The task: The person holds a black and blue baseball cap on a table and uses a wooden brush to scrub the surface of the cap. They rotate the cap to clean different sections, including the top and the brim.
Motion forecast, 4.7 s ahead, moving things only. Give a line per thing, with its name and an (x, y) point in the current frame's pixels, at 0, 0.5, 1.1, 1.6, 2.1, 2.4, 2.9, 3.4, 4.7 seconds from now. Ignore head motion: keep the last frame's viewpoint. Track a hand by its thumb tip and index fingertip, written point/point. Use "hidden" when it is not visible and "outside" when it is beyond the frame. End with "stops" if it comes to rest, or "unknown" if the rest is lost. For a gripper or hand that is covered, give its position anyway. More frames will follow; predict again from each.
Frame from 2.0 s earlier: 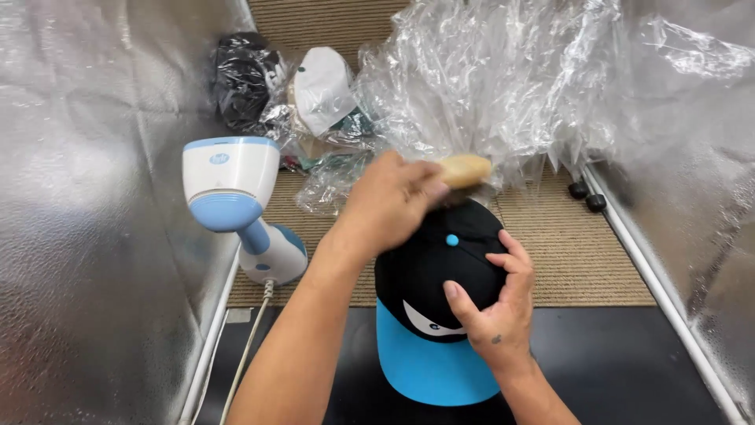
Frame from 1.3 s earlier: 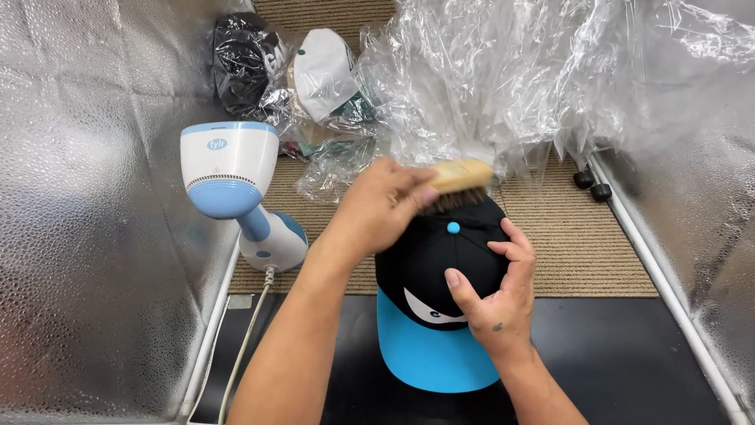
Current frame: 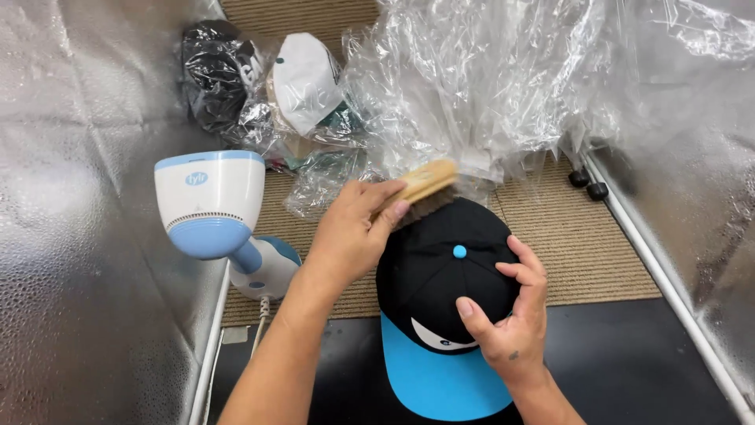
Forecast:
black and blue baseball cap: (446, 305) (449, 311) (449, 317) (450, 312) (451, 310) (459, 310) (455, 311) (462, 333) (456, 335)
wooden bristle brush: (415, 189) (393, 191) (480, 202) (382, 195) (420, 239) (409, 254) (374, 261) (451, 310) (432, 324)
left hand: (401, 205)/(403, 183) (398, 202)/(386, 191) (461, 209)/(461, 188) (378, 203)/(373, 197) (407, 254)/(401, 232) (399, 282)/(384, 255) (373, 282)/(361, 269) (439, 370)/(395, 314) (412, 391)/(379, 347)
right hand: (464, 302)/(499, 269) (459, 298)/(501, 269) (458, 304)/(500, 273) (459, 301)/(501, 272) (461, 297)/(504, 265) (467, 299)/(509, 267) (469, 298)/(510, 268) (469, 343)/(452, 293) (449, 356)/(436, 314)

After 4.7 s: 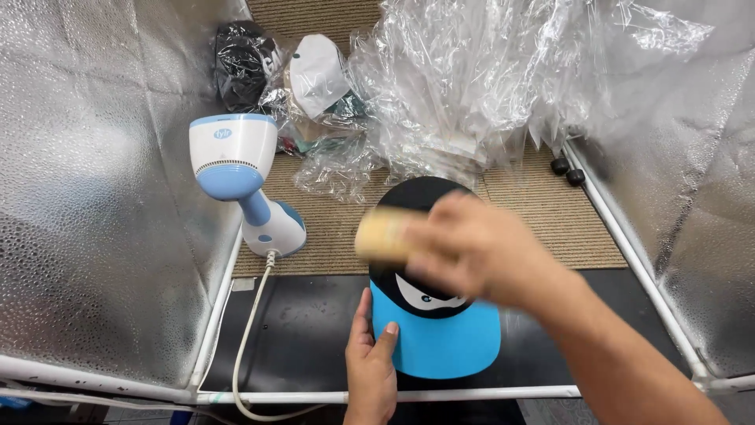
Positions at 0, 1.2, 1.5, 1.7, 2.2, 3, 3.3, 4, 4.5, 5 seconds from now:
wooden bristle brush: (401, 240) (412, 209) (473, 180) (434, 192) (431, 208) (440, 178) (451, 177) (455, 171) (474, 174) (458, 161)
left hand: (391, 324)/(366, 292) (467, 290)/(448, 258) stops
right hand: (414, 265)/(406, 233) (418, 230)/(414, 202) (475, 181)/(475, 178) (450, 208)/(441, 175) (444, 221)/(435, 191) (446, 189)/(440, 163) (457, 185)/(456, 161) (465, 178)/(461, 150) (474, 179)/(480, 174) (462, 166)/(464, 158)

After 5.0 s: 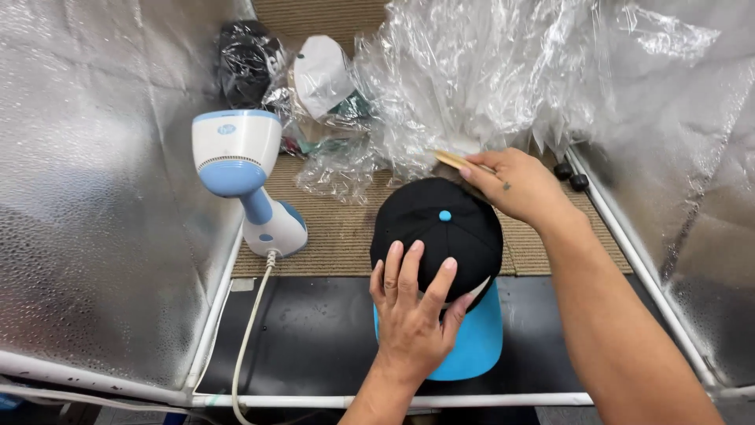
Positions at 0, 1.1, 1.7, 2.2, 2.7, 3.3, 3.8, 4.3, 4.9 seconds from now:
wooden bristle brush: (460, 166) (483, 189) (479, 200) (480, 190) (438, 186) (465, 180) (508, 257) (515, 231) (403, 212)
left hand: (472, 295)/(453, 262) (472, 297)/(451, 263) (468, 298)/(439, 267) (470, 301)/(440, 270) (467, 300)/(440, 264) (467, 304)/(439, 267) (416, 200)/(402, 204) (406, 196)/(394, 185) (386, 209)/(391, 195)
right hand: (465, 171)/(466, 164) (492, 188)/(486, 184) (491, 200)/(488, 185) (484, 188)/(489, 210) (442, 184)/(438, 179) (470, 186)/(472, 188) (512, 257)/(510, 250) (522, 243)/(536, 213) (413, 225)/(407, 198)

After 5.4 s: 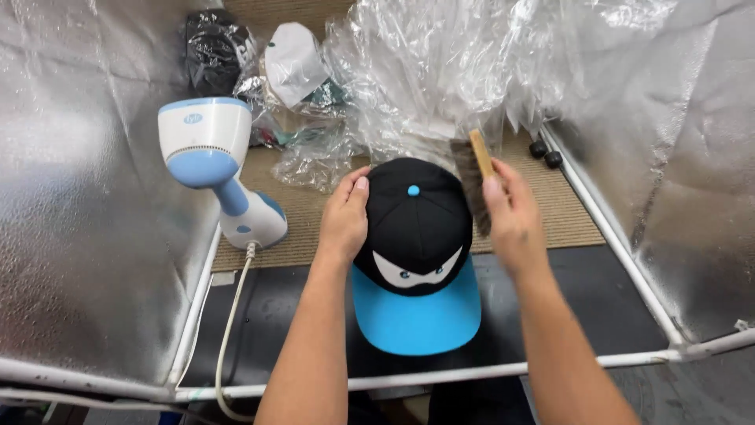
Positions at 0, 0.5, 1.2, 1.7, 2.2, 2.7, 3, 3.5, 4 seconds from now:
black and blue baseball cap: (415, 254) (415, 254) (414, 259) (408, 257) (410, 257) (440, 253) (450, 255) (439, 253) (438, 253)
wooden bristle brush: (477, 177) (443, 208) (422, 186) (369, 155) (367, 153) (342, 243) (380, 247) (341, 238) (466, 293)
left hand: (361, 180)/(368, 168) (365, 180)/(371, 166) (444, 215)/(421, 154) (372, 164)/(365, 160) (378, 160)/(361, 161) (336, 229)/(330, 226) (382, 272)/(357, 236) (346, 248)/(321, 226) (454, 314)/(464, 304)
right hand: (488, 177)/(492, 157) (454, 231)/(459, 199) (413, 214)/(421, 155) (412, 243)/(444, 199) (415, 248)/(451, 208) (466, 213)/(468, 178) (446, 178)/(451, 182) (437, 176)/(437, 173) (443, 176)/(441, 178)

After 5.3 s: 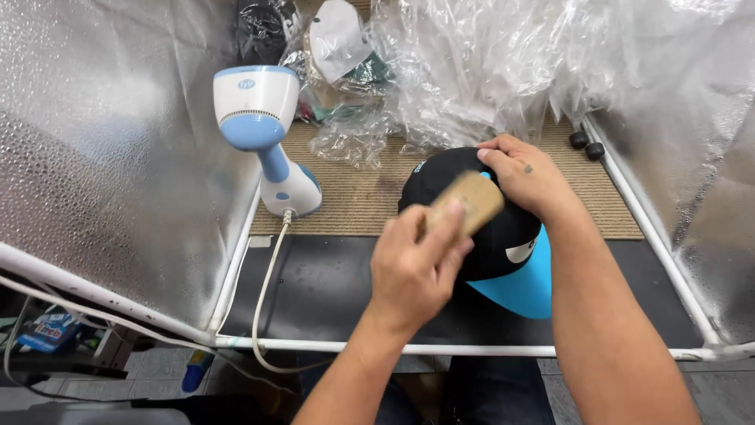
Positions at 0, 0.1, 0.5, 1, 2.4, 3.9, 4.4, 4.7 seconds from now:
wooden bristle brush: (462, 210) (408, 179) (391, 174) (388, 227) (413, 164) (465, 259) (438, 177) (361, 214)
left hand: (471, 241)/(459, 209) (419, 194)/(397, 173) (405, 185)/(387, 172) (389, 225)/(380, 222) (422, 187)/(405, 156) (452, 280)/(456, 258) (441, 202)/(427, 170) (360, 215)/(337, 203)

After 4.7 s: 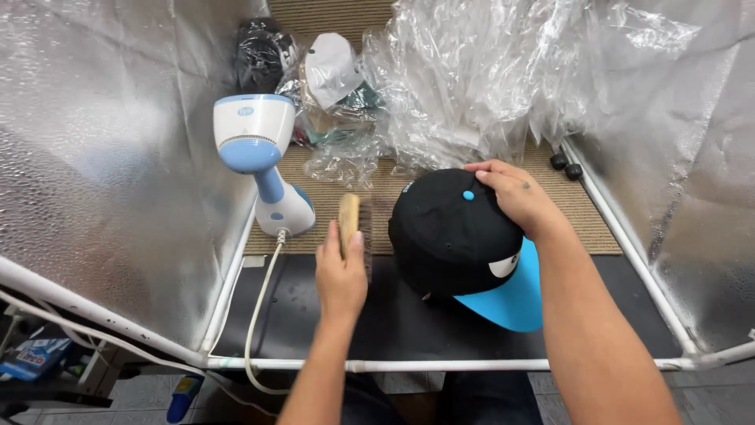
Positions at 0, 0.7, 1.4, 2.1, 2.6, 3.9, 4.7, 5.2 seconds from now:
black and blue baseball cap: (465, 246) (439, 258) (447, 258) (418, 246) stops
wooden bristle brush: (355, 234) (365, 207) (534, 177) (506, 236) (505, 251) (522, 221) (505, 198) (502, 232)
left hand: (355, 234)/(333, 223) (359, 200)/(362, 197) (467, 252)/(441, 207) (422, 220)/(397, 189) (426, 214)/(415, 185) stops
right hand: (475, 175)/(460, 169) (513, 233)/(493, 238) (533, 210)/(550, 185) (521, 233)/(518, 231) (498, 262)/(539, 236) (528, 225)/(543, 206) (509, 195)/(510, 185) (495, 202)/(492, 206)

